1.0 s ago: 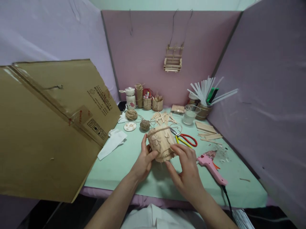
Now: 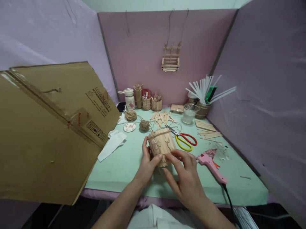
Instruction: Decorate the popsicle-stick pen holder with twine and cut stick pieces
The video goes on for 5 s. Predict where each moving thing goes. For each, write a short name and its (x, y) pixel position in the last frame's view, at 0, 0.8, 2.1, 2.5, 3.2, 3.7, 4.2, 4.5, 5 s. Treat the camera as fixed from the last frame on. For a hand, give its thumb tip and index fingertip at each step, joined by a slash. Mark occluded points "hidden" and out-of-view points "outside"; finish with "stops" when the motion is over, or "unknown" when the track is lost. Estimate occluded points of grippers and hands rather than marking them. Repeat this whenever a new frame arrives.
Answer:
popsicle-stick pen holder: (162, 146) (164, 147) (155, 143) (148, 141) (142, 142) (144, 140) (147, 143) stops
red and yellow scissors: (182, 138) (182, 138) (182, 138) (178, 138) (209, 141) (169, 189) (173, 189) (172, 187) (173, 184)
left hand: (160, 153)/(147, 137) (162, 156)/(148, 137) (149, 149)/(142, 137) (143, 149)/(138, 136) (134, 149)/(137, 137) (133, 144)/(139, 138) (137, 147)/(138, 137) (139, 149)/(140, 137) (140, 149)/(140, 137)
right hand: (167, 168)/(166, 155) (170, 168)/(169, 155) (201, 152)/(200, 151) (182, 141)/(183, 138) (224, 146)/(221, 144) (187, 191)/(185, 191) (187, 193)/(191, 197) (185, 193)/(188, 194) (187, 192)/(189, 194)

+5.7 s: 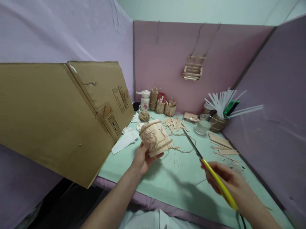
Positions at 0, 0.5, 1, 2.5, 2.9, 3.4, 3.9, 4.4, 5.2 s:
popsicle-stick pen holder: (156, 138) (156, 139) (159, 140) (163, 145) (163, 146) (163, 146) (160, 144) (161, 145) (171, 151)
red and yellow scissors: (206, 164) (187, 155) (194, 159) stops
pink hot glue gun: (220, 178) (220, 178) (225, 180) (203, 177) (203, 176) (203, 177) (200, 176) (225, 172) (236, 186)
left hand: (149, 140)/(151, 137) (153, 142)/(152, 136) (157, 144)/(155, 137) (163, 149)/(155, 139) (163, 149)/(155, 140) (163, 150)/(156, 140) (164, 151)/(151, 139) (160, 146)/(156, 138) (171, 154)/(163, 141)
right hand: (201, 171)/(201, 174) (185, 157)/(188, 159) (219, 181)/(230, 185) (208, 192)/(194, 184) (208, 191)/(194, 183) (208, 191)/(195, 183) (205, 191)/(196, 186) (225, 181)/(223, 175) (188, 184)/(188, 162)

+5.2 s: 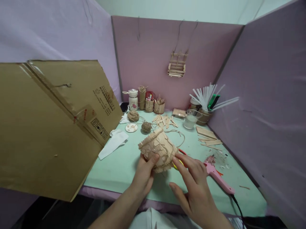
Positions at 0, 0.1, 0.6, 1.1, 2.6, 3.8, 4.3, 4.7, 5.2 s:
right hand: (174, 180)/(173, 159) (174, 179)/(175, 157) (172, 178)/(177, 155) (172, 177)/(175, 155) (171, 176)/(172, 160) (172, 183)/(176, 163) (174, 186)/(175, 173) (172, 182)/(173, 169) (173, 183)/(171, 176)

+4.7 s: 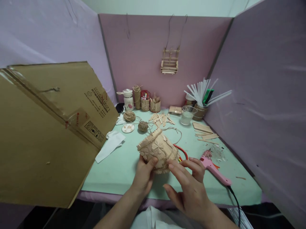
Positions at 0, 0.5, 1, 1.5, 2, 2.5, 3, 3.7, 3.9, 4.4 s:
popsicle-stick pen holder: (158, 151) (158, 152) (158, 152) (147, 142) (119, 137) (143, 136) (155, 135) (154, 135) (154, 136) (150, 132)
left hand: (157, 156)/(150, 143) (157, 153)/(151, 143) (158, 153)/(151, 142) (146, 143)/(142, 136) (115, 144)/(111, 133) (143, 149)/(140, 130) (153, 145)/(151, 127) (152, 145)/(148, 128) (152, 145)/(148, 128) (150, 139)/(143, 126)
right hand: (168, 180)/(169, 167) (170, 181)/(167, 175) (174, 177)/(173, 166) (158, 174)/(159, 165) (146, 114)/(145, 117) (165, 136)/(163, 127) (163, 150)/(169, 131) (161, 149)/(172, 133) (162, 149)/(173, 133) (163, 154)/(173, 138)

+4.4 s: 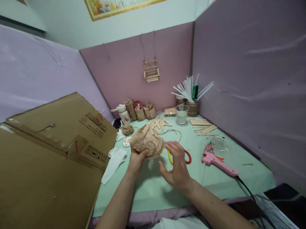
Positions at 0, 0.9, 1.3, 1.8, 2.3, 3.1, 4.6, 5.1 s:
popsicle-stick pen holder: (147, 142) (141, 142) (141, 142) (137, 140) (150, 144) (159, 137) (153, 146) (136, 142)
left hand: (148, 149)/(140, 138) (145, 146)/(133, 143) (145, 146)/(133, 143) (138, 145)/(128, 138) (147, 154)/(141, 138) (141, 144)/(142, 142) (140, 148)/(140, 137) (134, 146)/(131, 139)
right hand: (162, 161)/(166, 144) (155, 165)/(155, 147) (157, 165)/(155, 150) (155, 166)/(157, 177) (151, 162)/(164, 134) (162, 146)/(171, 135) (159, 153)/(165, 139) (162, 162)/(165, 143)

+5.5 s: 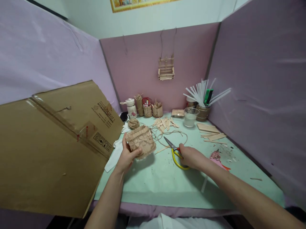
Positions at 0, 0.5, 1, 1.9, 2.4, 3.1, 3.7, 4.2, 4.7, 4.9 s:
popsicle-stick pen holder: (141, 142) (141, 147) (151, 147) (164, 143) stops
red and yellow scissors: (177, 153) (177, 133) stops
thin wooden stick piece: (161, 151) (161, 151) (166, 146) (172, 121) (172, 123) (177, 117) (179, 100) (179, 93) (184, 100) (190, 111)
left hand: (141, 148)/(128, 132) (142, 154)/(130, 136) (151, 155)/(139, 133) (148, 132)/(146, 129) (164, 111)/(166, 110) (173, 113)/(174, 115) (182, 100)/(182, 99) (183, 94)/(183, 95) (180, 99)/(182, 99) (168, 102)/(168, 101)
right hand: (179, 156)/(180, 152) (177, 135)/(177, 131) (169, 146)/(168, 142) (173, 125)/(174, 122) (173, 126)/(174, 124) (176, 122)/(176, 121) (176, 101)/(174, 95) (180, 94)/(178, 95) (185, 99)/(186, 101) (188, 109)/(188, 108)

